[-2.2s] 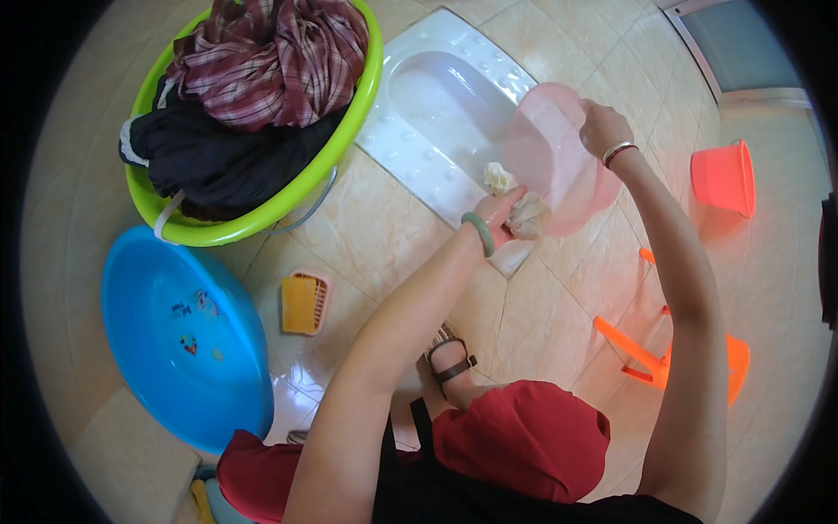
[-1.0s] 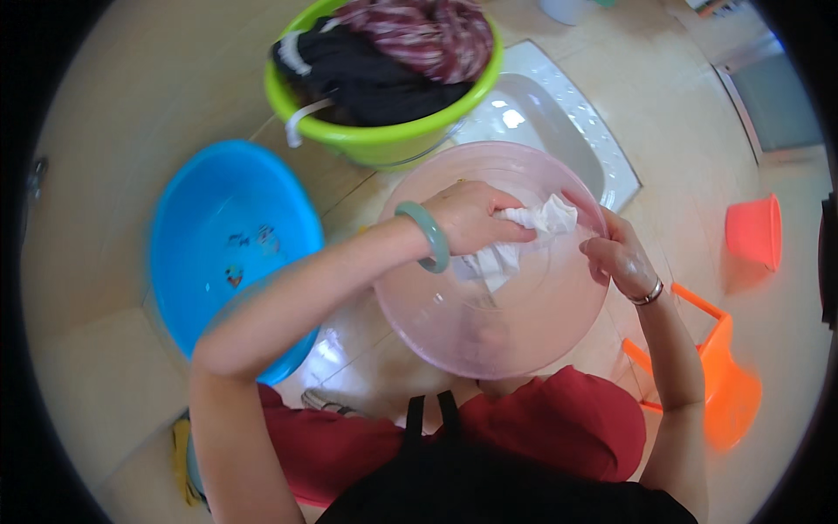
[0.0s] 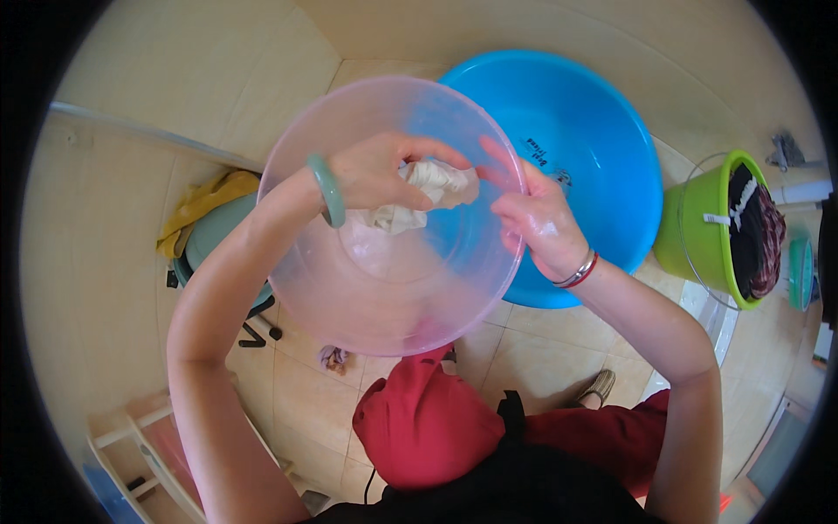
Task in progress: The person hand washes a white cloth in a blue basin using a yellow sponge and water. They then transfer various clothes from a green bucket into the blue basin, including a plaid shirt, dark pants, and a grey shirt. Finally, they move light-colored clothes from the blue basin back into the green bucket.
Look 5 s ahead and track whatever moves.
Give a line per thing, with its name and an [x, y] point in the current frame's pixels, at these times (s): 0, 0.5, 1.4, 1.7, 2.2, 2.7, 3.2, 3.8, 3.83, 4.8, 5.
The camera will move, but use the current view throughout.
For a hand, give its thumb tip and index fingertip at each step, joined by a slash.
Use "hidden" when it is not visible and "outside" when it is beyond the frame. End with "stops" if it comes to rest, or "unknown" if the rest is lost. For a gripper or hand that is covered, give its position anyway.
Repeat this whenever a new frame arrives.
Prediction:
translucent pink basin: [393, 219] [343, 265] [378, 273] stops
small white cloth: [416, 194] [377, 263] [389, 265] stops
large blue basin: [547, 177] [547, 177] [545, 169] [544, 172] [581, 173] [581, 173] [544, 163] [554, 161] [554, 161] [538, 162] [538, 162]
left hand: [430, 206]/[461, 170] [359, 263]/[383, 256] [509, 261]/[530, 222] [480, 305]/[511, 279] [648, 111]/[637, 83] unknown
right hand: [498, 208]/[487, 148] [406, 269]/[402, 243] [537, 272]/[538, 245] [561, 306]/[559, 284] [751, 208]/[751, 204] [710, 220]/[710, 224] [624, 222]/[625, 224] [655, 228]/[654, 221] [656, 228]/[655, 220] [711, 185]/[696, 182] [767, 232]/[766, 225]

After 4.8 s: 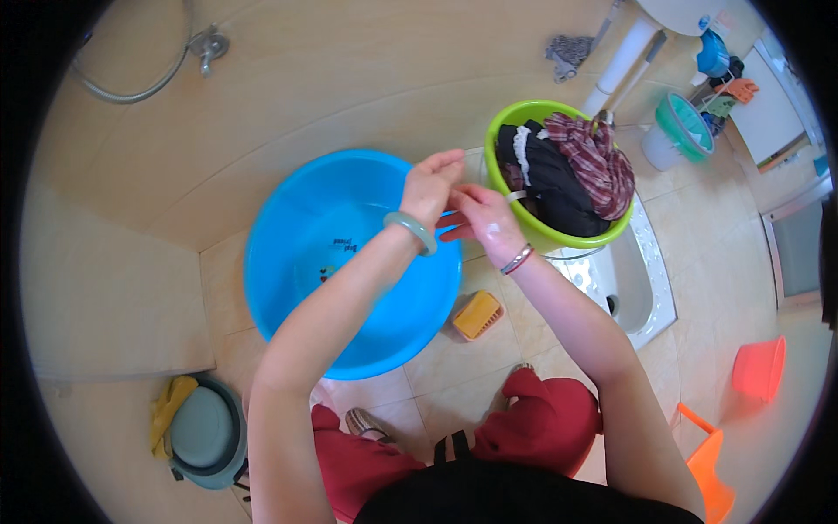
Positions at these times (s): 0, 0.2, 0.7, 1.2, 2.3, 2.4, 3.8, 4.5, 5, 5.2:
maroon plaid shirt: [593, 160] [593, 160] [593, 142] [529, 158] [361, 300] [361, 300] [361, 300] [361, 300] [361, 300] hidden
black pants with white trim: [547, 181] [547, 181] [547, 181] [547, 181] [547, 181] [547, 181] [351, 217] [294, 291] [346, 303] [353, 291]
left hand: [464, 159]/[463, 151] [549, 149]/[549, 137] [578, 175]/[576, 148] [496, 97]/[490, 97] [386, 251]/[381, 207] [406, 245]/[404, 199] [308, 227]/[322, 229] [190, 267]/[188, 288] [307, 276]/[317, 262] [375, 207]/[417, 218]
right hand: [459, 189]/[448, 197] [568, 160]/[564, 154] [607, 177]/[618, 154] [558, 121]/[536, 111] [447, 228]/[449, 223] [460, 217]/[462, 215] [426, 164]/[442, 184] [423, 216]/[412, 210] [386, 299]/[398, 296] [506, 206]/[452, 220]

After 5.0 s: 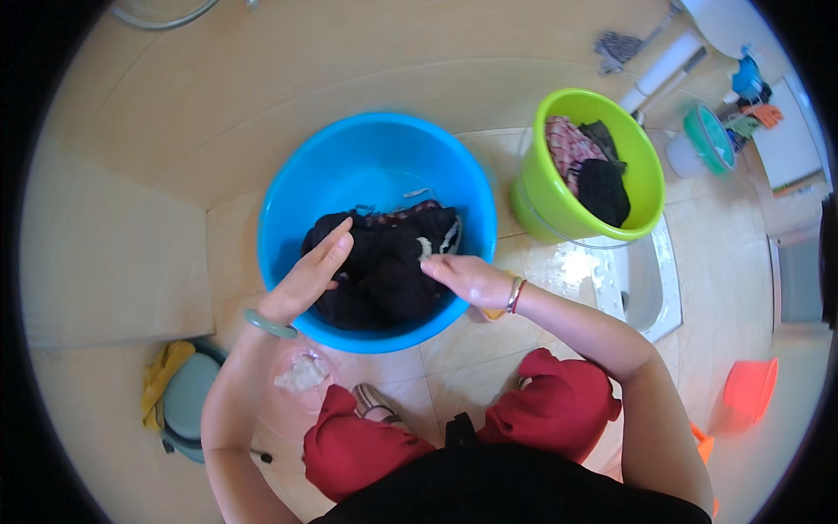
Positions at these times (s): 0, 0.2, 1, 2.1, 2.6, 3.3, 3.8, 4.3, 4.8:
black pants with white trim: [382, 269] [393, 256] [393, 256] [393, 256] [377, 256] [393, 286] stops
small black garment: [602, 191] [602, 191] [586, 201] [413, 167] [419, 191] stops
pink plaid shirt: [567, 147] [567, 147] [567, 147] [567, 147] [567, 147] [573, 147] [644, 136] [654, 134] [575, 108]
left hand: [345, 235]/[349, 223] [440, 166]/[470, 186] [597, 185]/[597, 166] [386, 152]/[387, 124] [381, 308]/[389, 256] [557, 162]/[556, 123] [610, 183]/[590, 110] [614, 85]/[622, 58] outside
right hand: [424, 268]/[430, 268] [564, 186]/[502, 193] [659, 189]/[634, 185] [456, 186]/[458, 169] [411, 309]/[403, 276] [559, 177]/[573, 167] [696, 137]/[698, 130] [728, 123]/[722, 104] [570, 186]/[642, 103]

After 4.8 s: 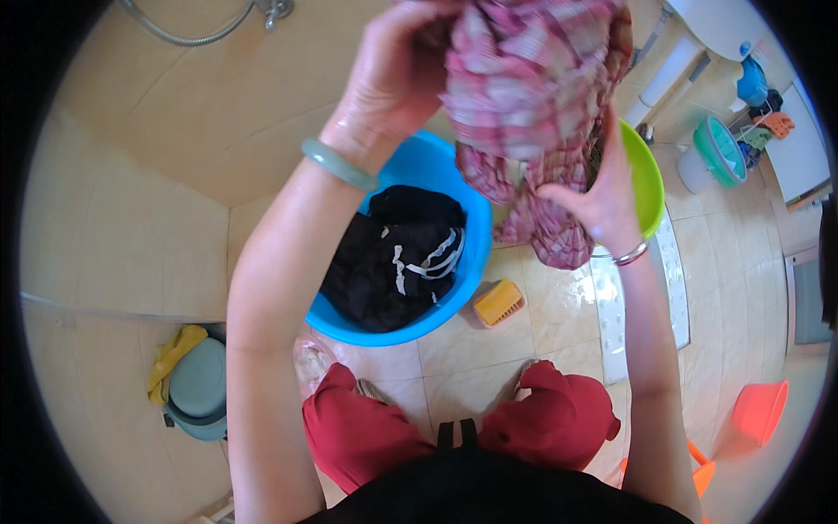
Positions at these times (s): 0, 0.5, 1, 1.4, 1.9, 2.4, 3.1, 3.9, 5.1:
pink plaid shirt: [534, 111] [333, 181] [376, 238] [383, 234] [320, 270] stops
dark olive-grey garment: [606, 170] [606, 170] [606, 170] [606, 170] [598, 188] [615, 182] [485, 155] [408, 260] [409, 258]
left hand: [395, 8]/outside [230, 197]/[252, 162] [364, 283]/[355, 236] [363, 297]/[362, 256] [567, 167]/[565, 144] [575, 175]/[570, 152] [421, 107]/[420, 97] [396, 252]/[382, 229] [577, 154]/[575, 138]
right hand: [543, 188]/[613, 103] [467, 205]/[458, 167] [418, 284]/[405, 234] [420, 288]/[411, 251] [597, 170]/[614, 160] [629, 171]/[646, 154] [570, 166]/[557, 131] [435, 260]/[442, 233] [604, 185]/[612, 161]

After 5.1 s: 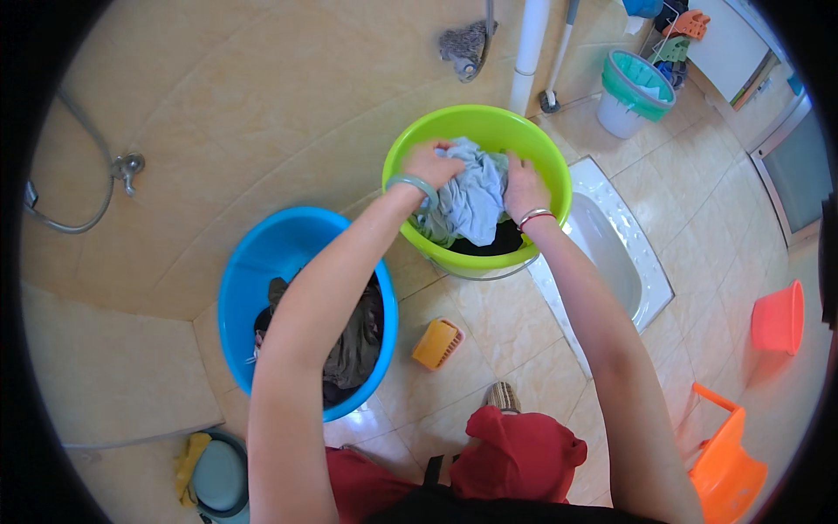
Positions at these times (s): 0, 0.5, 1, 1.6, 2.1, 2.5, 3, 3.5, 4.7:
dark olive-grey garment: [354, 338] [354, 338] [354, 338] [354, 338] [322, 330] [317, 345] stops
light blue shirt: [467, 193] [396, 102] [186, 196] [269, 299] [287, 272] [273, 286] [294, 308] [279, 305] [279, 305]
black garment with teal cord: [490, 241] [490, 241] [490, 241] [490, 241] [490, 241] [490, 241] [490, 241] [490, 241] [471, 242]
left hand: [457, 169]/[453, 150] [278, 47]/[309, 32] unknown
right hand: [509, 184]/[509, 153] [473, 90]/[435, 85] [194, 73]/[177, 70] [288, 302]/[270, 258] [320, 345]/[303, 312] [306, 269]/[272, 252] [332, 337]/[320, 304] [333, 353]/[318, 304] [483, 250]/[478, 201]

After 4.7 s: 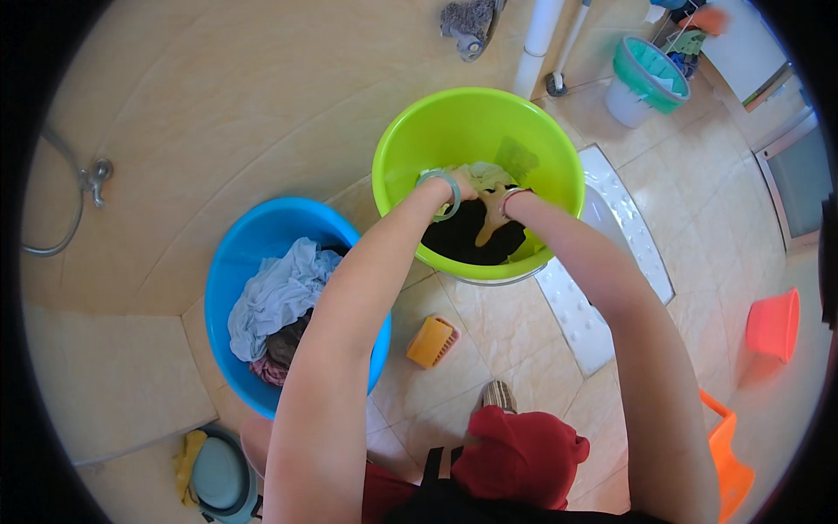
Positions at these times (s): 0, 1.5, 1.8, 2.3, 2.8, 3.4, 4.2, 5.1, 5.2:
black garment with teal cord: [471, 234] [377, 136] [284, 250] [327, 292] stops
pink soap dish with yellow soap: [432, 342] [432, 342] [432, 342] [432, 342] [440, 343] [447, 344] [403, 429] outside hidden
left hand: [482, 203]/[474, 176] [278, 180]/[289, 109] [206, 250]/[206, 208] [267, 275]/[266, 248] [401, 327]/[410, 313] [419, 344]/[434, 351] [349, 423]/[361, 405] unknown
right hand: [484, 246]/[480, 191] [431, 60]/[399, 56] [289, 266]/[313, 247] [322, 268]/[332, 253] [408, 331]/[399, 320] [431, 311]/[447, 308] [413, 388]/[424, 372] unknown

